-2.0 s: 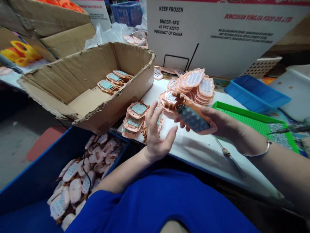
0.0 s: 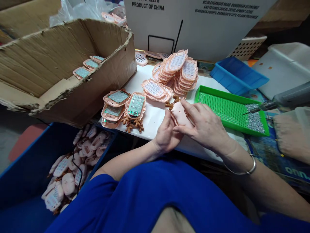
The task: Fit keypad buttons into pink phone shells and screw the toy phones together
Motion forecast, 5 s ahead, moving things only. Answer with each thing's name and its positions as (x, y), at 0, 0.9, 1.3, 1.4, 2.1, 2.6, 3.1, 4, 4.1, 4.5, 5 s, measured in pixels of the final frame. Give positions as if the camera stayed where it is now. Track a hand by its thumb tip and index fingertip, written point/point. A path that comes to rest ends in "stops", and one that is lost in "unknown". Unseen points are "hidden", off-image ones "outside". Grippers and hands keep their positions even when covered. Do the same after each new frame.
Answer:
pink phone back shell with antlers: (181, 115) (175, 115) (182, 121) (182, 121) (185, 126) (186, 112) (186, 119) (209, 134) stops
pink phone front shell with keypad: (180, 117) (175, 117) (182, 122) (182, 122) (187, 127) (188, 114) (189, 120) (213, 134) (213, 134) (212, 135) (210, 135)
grey electric screwdriver: (293, 97) (293, 97) (293, 97) (293, 97) (293, 97) (293, 97) outside outside outside outside outside
left hand: (166, 106)/(189, 102) (177, 117)/(178, 106) (180, 128)/(180, 112) (179, 128)/(180, 113) (189, 122)/(182, 112) (202, 114)/(190, 102) (201, 119)/(190, 107) (223, 129)/(212, 123) (223, 129)/(212, 123) (220, 129)/(211, 123) (218, 129)/(210, 122)
right hand: (174, 123)/(178, 101) (172, 126)/(174, 103) (182, 119)/(181, 111) (181, 120)/(182, 114) (192, 122)/(185, 117) (198, 122)/(188, 121) unknown

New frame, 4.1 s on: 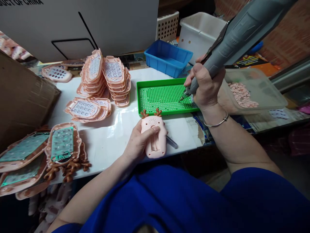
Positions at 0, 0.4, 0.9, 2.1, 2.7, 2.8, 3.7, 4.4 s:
grey electric screwdriver: (241, 36) (245, 35) (229, 57) (232, 38) (238, 37) (230, 53) (204, 49) (229, 38)
left hand: (161, 126)/(156, 120) (159, 128)/(155, 121) (157, 128)/(153, 120) (159, 127)/(154, 120) (161, 131)/(154, 121) (161, 131)/(154, 120) (160, 133)/(152, 122) (158, 130)/(152, 120)
right hand: (193, 61)/(185, 53) (201, 51)/(205, 48) (184, 50)/(169, 59) (186, 64)/(195, 59) (200, 44)/(203, 44) (194, 43)/(193, 43) (145, 79)/(156, 72) (185, 64)/(191, 63)

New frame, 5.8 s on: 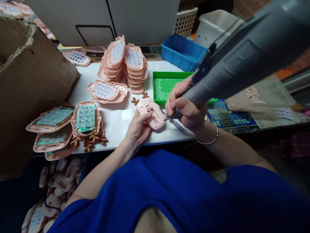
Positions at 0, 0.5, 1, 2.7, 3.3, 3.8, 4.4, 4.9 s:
pink phone back shell with antlers: (151, 114) (153, 111) (154, 111) (141, 111) (131, 123) (111, 136) (106, 140) (115, 141)
pink phone front shell with keypad: (151, 115) (153, 112) (154, 112) (141, 112) (131, 123) (111, 136) (106, 140) (115, 141)
grey electric screwdriver: (245, 57) (279, 23) (267, 36) (233, 55) stops
left hand: (155, 112)/(148, 102) (157, 113)/(152, 98) (155, 111)/(150, 99) (142, 108)/(137, 97) (125, 120)/(114, 108) (108, 139)/(82, 109) (97, 139)/(90, 123) (99, 138)/(104, 119)
right hand: (172, 98)/(173, 92) (224, 48)/(229, 45) (220, 53)/(221, 47) unknown

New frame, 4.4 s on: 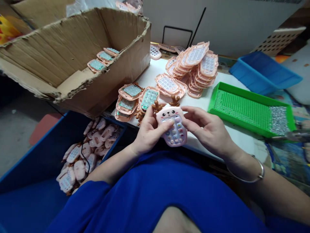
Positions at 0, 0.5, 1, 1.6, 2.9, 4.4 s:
pink phone back shell with antlers: (172, 126) (180, 130) (181, 128) (180, 124) hidden hidden
pink phone front shell with keypad: (172, 126) (180, 130) (181, 128) (180, 124) hidden hidden
pink phone back shell with antlers: (149, 99) (149, 99) (149, 99) (149, 99) (149, 99) (191, 131)
left hand: (174, 121)/(166, 106) (178, 121)/(176, 108) (187, 127)/(176, 107) (187, 135)/(175, 108) (100, 135)/(98, 133) (183, 121)/(180, 118)
right hand: (181, 122)/(177, 113) (182, 121)/(182, 124) (183, 124)/(184, 122) (184, 125)/(181, 116) (179, 117)/(178, 114) (209, 104)/(177, 113)

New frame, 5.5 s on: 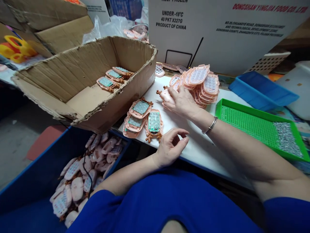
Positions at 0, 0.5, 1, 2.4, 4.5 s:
pink phone back shell with antlers: (169, 96) (182, 110) (201, 129) (213, 148) (218, 144)
pink phone front shell with keypad: (170, 102) (181, 114) (199, 131) (211, 149) (218, 144)
left hand: (188, 138)/(189, 136) (171, 114)/(175, 108) (198, 127)/(197, 118) (210, 146)/(208, 138) (236, 138)/(224, 130)
right hand: (164, 103)/(167, 88) (177, 119)/(178, 98) (195, 141)/(202, 115) (220, 143)/(212, 140) unknown

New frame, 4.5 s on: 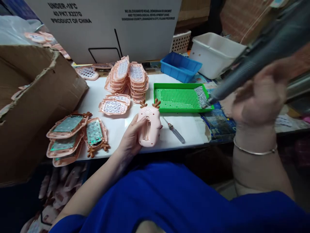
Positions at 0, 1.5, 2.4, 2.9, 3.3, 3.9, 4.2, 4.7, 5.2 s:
pink phone back shell with antlers: (149, 126) (169, 131) (168, 131) (168, 130) (169, 130) (168, 130) (168, 131) (168, 131) (162, 135)
pink phone front shell with keypad: (149, 127) (169, 132) (168, 132) (168, 130) (169, 130) (168, 131) (168, 131) (168, 132) (162, 136)
grey electric screwdriver: hidden (242, 68) (234, 64) (242, 54) (243, 54) (253, 47) (224, 66) (212, 68) (255, 47)
left hand: (150, 117)/(150, 112) (174, 120)/(169, 116) (172, 121)/(167, 117) (172, 122)/(166, 115) (173, 122)/(167, 115) (171, 124)/(166, 117) (171, 125)/(166, 116) (170, 125)/(165, 117) (169, 129)/(165, 123)

